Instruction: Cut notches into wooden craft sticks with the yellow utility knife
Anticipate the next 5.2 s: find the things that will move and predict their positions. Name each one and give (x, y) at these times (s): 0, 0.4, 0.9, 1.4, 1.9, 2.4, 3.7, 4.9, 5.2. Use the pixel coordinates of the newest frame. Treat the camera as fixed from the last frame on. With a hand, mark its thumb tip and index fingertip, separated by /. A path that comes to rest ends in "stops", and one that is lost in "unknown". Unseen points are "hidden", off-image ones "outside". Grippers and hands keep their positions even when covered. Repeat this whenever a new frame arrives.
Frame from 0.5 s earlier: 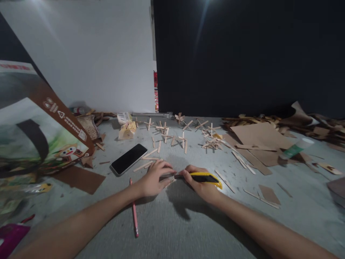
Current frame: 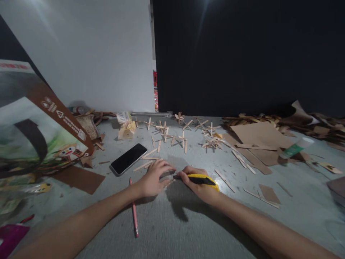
yellow and black utility knife: (198, 180) (198, 179) (198, 181) (198, 182) (198, 182) (198, 183) (194, 183) (197, 173) (197, 174)
left hand: (171, 180)/(175, 172) (171, 180)/(175, 172) (163, 181)/(171, 183) (161, 191)/(163, 197) (167, 177)/(170, 172) (167, 177)/(171, 169) (166, 177)/(171, 168) (165, 176)/(169, 165) (166, 177)/(169, 165)
right hand: (180, 174)/(182, 182) (179, 173)/(182, 182) (179, 174)/(181, 183) (179, 175)/(180, 183) (179, 175)/(181, 183) (179, 176)/(182, 184) (175, 177)/(186, 182) (181, 166)/(184, 176) (180, 168)/(184, 179)

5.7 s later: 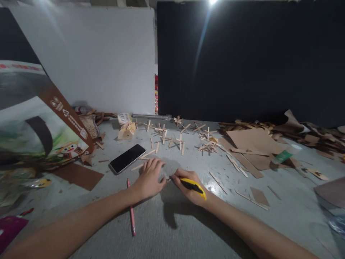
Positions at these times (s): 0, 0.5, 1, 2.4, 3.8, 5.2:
yellow and black utility knife: (189, 184) (188, 181) (189, 186) (184, 173) (182, 189) (182, 190)
wooden craft stick: (167, 181) (167, 179) (165, 181) (160, 157) (165, 162) (165, 162)
left hand: (163, 176)/(166, 166) (162, 174)/(166, 166) (159, 168)/(164, 165) (159, 160)/(159, 162) (166, 170)/(163, 169) (164, 170)/(164, 170)
right hand: (172, 177)/(179, 184) (170, 176)/(180, 181) (173, 177)/(174, 181) (177, 174)/(176, 157) (169, 174)/(164, 174) (169, 176)/(166, 178)

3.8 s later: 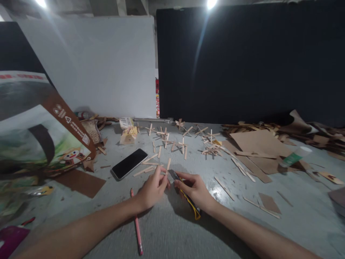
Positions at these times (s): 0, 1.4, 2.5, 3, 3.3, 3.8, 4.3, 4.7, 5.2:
left hand: (169, 176)/(167, 175) (167, 176)/(167, 176) (167, 175)/(167, 177) (169, 172)/(167, 177) (169, 173)/(168, 177) (169, 172)/(166, 181) (167, 169)/(166, 182) (168, 168)/(165, 180) (168, 166)/(164, 179)
right hand: (173, 181)/(168, 180) (173, 183)/(169, 184) (173, 182)/(169, 184) (173, 182)/(172, 189) (174, 181)/(172, 188) stops

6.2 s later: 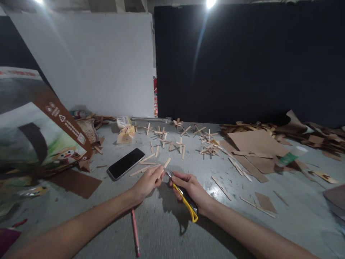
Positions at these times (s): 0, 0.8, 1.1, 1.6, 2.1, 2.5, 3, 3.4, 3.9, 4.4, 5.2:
yellow and black utility knife: (182, 196) (180, 200) (186, 176) (182, 177) (177, 174) (180, 176) (182, 190) (178, 190) (177, 189) stops
wooden craft stick: (166, 165) (167, 166) (163, 163) (166, 165) (166, 167) (173, 181) (168, 184) stops
left hand: (166, 165)/(162, 177) (166, 166)/(162, 177) (165, 168)/(164, 177) (165, 176)/(163, 183) (165, 173)/(167, 171) (168, 183)/(171, 183) (168, 194)/(175, 184) (174, 197)/(176, 175) (173, 197)/(175, 175) unknown
right hand: (170, 177)/(170, 184) (170, 179)/(167, 187) (180, 170)/(175, 166) (178, 180)/(168, 172) (179, 179)/(170, 173) (181, 179)/(183, 184) (184, 192)/(191, 200) (180, 191)/(186, 193) (179, 190)/(184, 191) stops

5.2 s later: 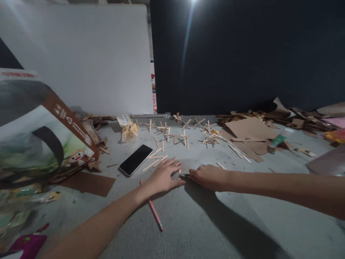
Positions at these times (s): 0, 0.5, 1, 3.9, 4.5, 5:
yellow and black utility knife: (188, 176) (186, 173) (186, 173) (181, 172) (183, 174) (206, 177)
right hand: (190, 177)/(193, 178) (193, 175)/(193, 175) (197, 174)/(197, 179) (184, 179)/(184, 178) (192, 174)/(191, 175) (185, 184)/(192, 185)

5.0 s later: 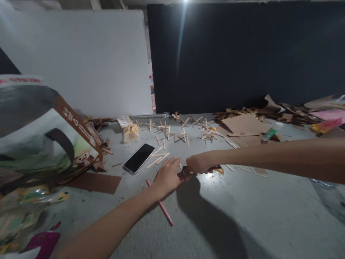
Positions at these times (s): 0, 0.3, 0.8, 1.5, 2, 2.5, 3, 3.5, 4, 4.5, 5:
yellow and black utility knife: (208, 170) (204, 168) (208, 173) (186, 164) (184, 164) (184, 165) (186, 166) (194, 175) stops
wooden craft stick: (181, 166) (181, 167) (179, 166) (172, 155) stops
left hand: (191, 177)/(184, 161) (189, 176)/(184, 161) (184, 173)/(183, 156) (177, 162)/(175, 160) (178, 161)/(176, 161) (176, 163)/(179, 161) (177, 161)/(180, 160) (177, 156)/(175, 158) (175, 152)/(173, 162) stops
right hand: (188, 177)/(194, 177) (183, 172)/(195, 173) (192, 165)/(194, 168) (182, 164)/(178, 165) (183, 164)/(176, 165) (184, 165)/(177, 164) (184, 166)/(178, 166) (179, 161)/(180, 167) (178, 163)/(178, 169) (178, 162)/(174, 166) (179, 160)/(175, 166)

